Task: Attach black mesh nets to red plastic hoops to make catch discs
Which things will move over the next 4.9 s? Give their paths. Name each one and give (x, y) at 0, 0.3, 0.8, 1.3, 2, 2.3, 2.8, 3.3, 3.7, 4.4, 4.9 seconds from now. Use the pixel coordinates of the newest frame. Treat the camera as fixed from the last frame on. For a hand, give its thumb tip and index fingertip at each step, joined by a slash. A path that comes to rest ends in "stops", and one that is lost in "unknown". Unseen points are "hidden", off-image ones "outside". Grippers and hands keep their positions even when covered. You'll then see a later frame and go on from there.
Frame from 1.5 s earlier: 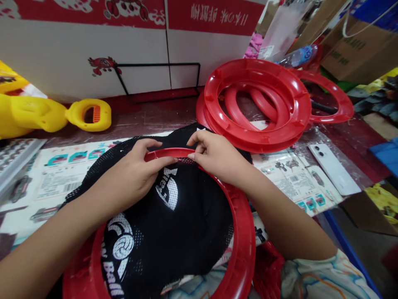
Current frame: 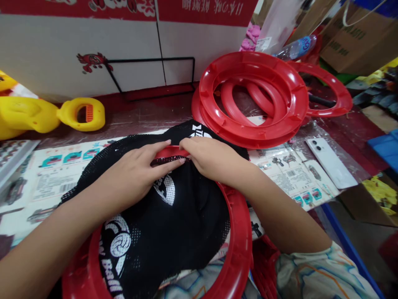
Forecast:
red plastic hoop: (159, 238) (152, 235) (167, 238) (167, 238) (163, 237) (162, 237) (160, 238) (154, 237) (152, 237) (154, 235) (156, 237)
black mesh net with Throw Ball logo: (163, 219) (157, 219) (166, 221) (165, 221) (163, 219) (163, 218) (162, 220) (156, 222) (155, 223) (156, 218) (156, 219)
left hand: (151, 168)/(183, 162) (139, 168)/(174, 156) (157, 154)/(157, 157) (161, 155)/(161, 160) (161, 152)/(161, 157) (160, 155)/(160, 159) (159, 153)/(162, 154) (146, 151)/(146, 150) (163, 159)/(164, 162) (162, 151)/(160, 158) (163, 150)/(159, 161)
right hand: (193, 152)/(185, 154) (181, 157)/(186, 158) (168, 159)/(167, 162) (179, 159)/(175, 164) (178, 156)/(175, 161) (177, 155)/(176, 161) (185, 154)/(185, 157) (178, 175)/(187, 176) (180, 171)/(181, 174) (180, 158)/(173, 158) (180, 157)/(175, 158)

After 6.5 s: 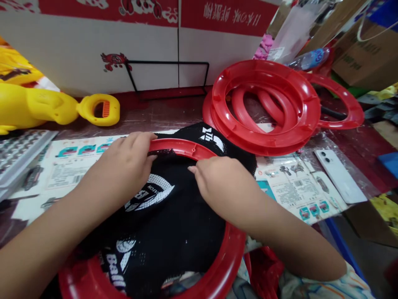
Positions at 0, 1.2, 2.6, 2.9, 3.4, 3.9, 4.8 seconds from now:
red plastic hoop: (154, 229) (179, 230) (173, 224) (173, 225) (173, 230) (177, 229) (178, 230)
black mesh net with Throw Ball logo: (157, 218) (177, 216) (176, 214) (176, 214) (175, 220) stops
left hand: (152, 152)/(153, 138) (171, 151)/(167, 158) (171, 158)/(187, 156) (170, 160)/(189, 153) (157, 164)/(178, 154) (181, 156)/(181, 160) (176, 151)/(173, 158)
right hand: (195, 165)/(201, 179) (191, 159)/(180, 159) (204, 153)/(191, 154) (201, 154)/(192, 155) (199, 164)/(189, 158) (197, 161)/(186, 165) (196, 155)/(195, 160)

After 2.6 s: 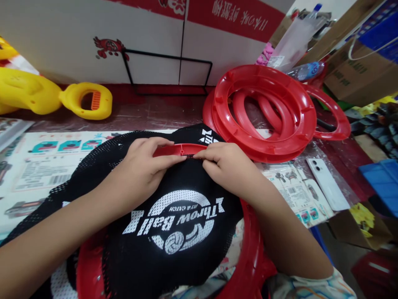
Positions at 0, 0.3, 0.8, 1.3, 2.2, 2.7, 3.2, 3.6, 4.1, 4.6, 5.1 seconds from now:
red plastic hoop: (169, 234) (168, 234) (168, 240) (172, 240) (173, 241) (171, 242) (171, 241) (170, 241) (167, 243) (163, 247) (164, 260)
black mesh net with Throw Ball logo: (172, 223) (171, 222) (171, 229) (173, 231) (174, 229) (172, 229) (173, 230) (171, 230) (169, 234) (165, 239) (167, 251)
left hand: (168, 161)/(186, 159) (167, 162)/(187, 156) (152, 166)/(175, 156) (180, 160)/(179, 163) (175, 153)/(171, 161) (175, 155)/(170, 159) (175, 168)/(189, 158) (175, 168)/(189, 158) unknown
right hand: (205, 157)/(190, 158) (201, 158)/(191, 158) (199, 169)/(188, 162) (197, 166)/(185, 169) (195, 159)/(194, 164) (194, 160)/(189, 164) (204, 155)/(194, 154) (207, 156)/(195, 154) unknown

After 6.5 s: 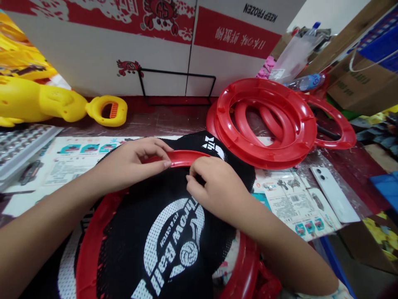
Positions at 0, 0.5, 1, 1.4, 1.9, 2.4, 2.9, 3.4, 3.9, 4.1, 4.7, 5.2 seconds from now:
black mesh net with Throw Ball logo: (169, 238) (172, 238) (172, 234) (171, 234) (171, 233) (172, 231) (172, 232) (170, 233) (166, 233) (173, 234) (175, 233) (176, 230)
left hand: (172, 162)/(168, 166) (173, 166)/(169, 170) (170, 158)/(164, 165) (168, 159)/(164, 165) (175, 166)/(181, 159) stops
right hand: (190, 176)/(193, 182) (191, 171)/(178, 174) (188, 166)/(180, 163) (187, 166)/(179, 165) (198, 159)/(188, 157) (194, 157)/(188, 161) (198, 158)/(188, 155) (200, 157)/(195, 147) (204, 163)/(202, 170) (190, 183)/(193, 191) (192, 174)/(192, 160) (201, 160)/(194, 154)

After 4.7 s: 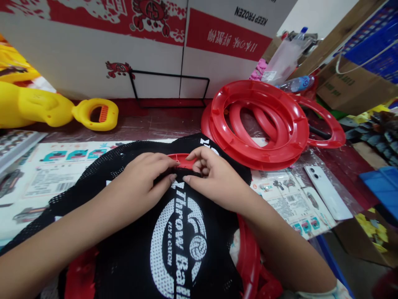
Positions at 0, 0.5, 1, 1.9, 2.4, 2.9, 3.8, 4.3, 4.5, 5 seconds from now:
left hand: (176, 173)/(180, 168) (173, 175)/(182, 163) (172, 176)/(182, 163) (155, 180)/(157, 167) (174, 172)/(174, 174) (171, 164)/(165, 172) (172, 165)/(171, 165) (167, 170)/(185, 165) stops
right hand: (187, 179)/(187, 164) (196, 163)/(189, 158) (194, 159)/(190, 155) (192, 187)/(201, 192) (193, 180)/(188, 179) (186, 172)/(179, 172) (193, 165)/(184, 164) (194, 159)/(186, 155) (193, 159)/(186, 158) (197, 160)/(189, 159)

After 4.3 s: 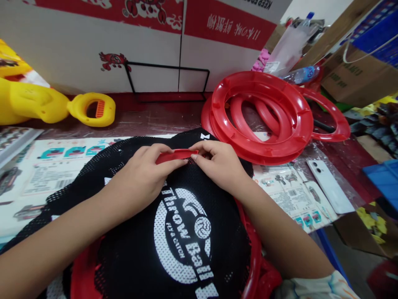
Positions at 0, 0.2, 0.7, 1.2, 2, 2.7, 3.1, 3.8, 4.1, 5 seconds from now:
red plastic hoop: (167, 241) (166, 242) (167, 242) (175, 249) (175, 247) (175, 246) (174, 244) stops
black mesh net with Throw Ball logo: (177, 233) (176, 233) (177, 234) (185, 242) (185, 239) stops
left hand: (168, 166)/(186, 160) (167, 166)/(186, 159) (167, 168)/(184, 160) (155, 176)/(159, 168) (173, 159)/(170, 167) (169, 158)/(166, 165) (175, 164)/(176, 168) (170, 160)/(171, 165) (172, 161)/(170, 167) (180, 176)/(189, 164)
right hand: (195, 154)/(186, 151) (194, 154)/(186, 153) (198, 156)/(190, 154) (198, 181)/(203, 189) (193, 164)/(188, 166) (195, 167)/(192, 171) (194, 166)/(185, 170) (193, 163)/(186, 167) (190, 166)/(187, 171) (196, 160)/(189, 153)

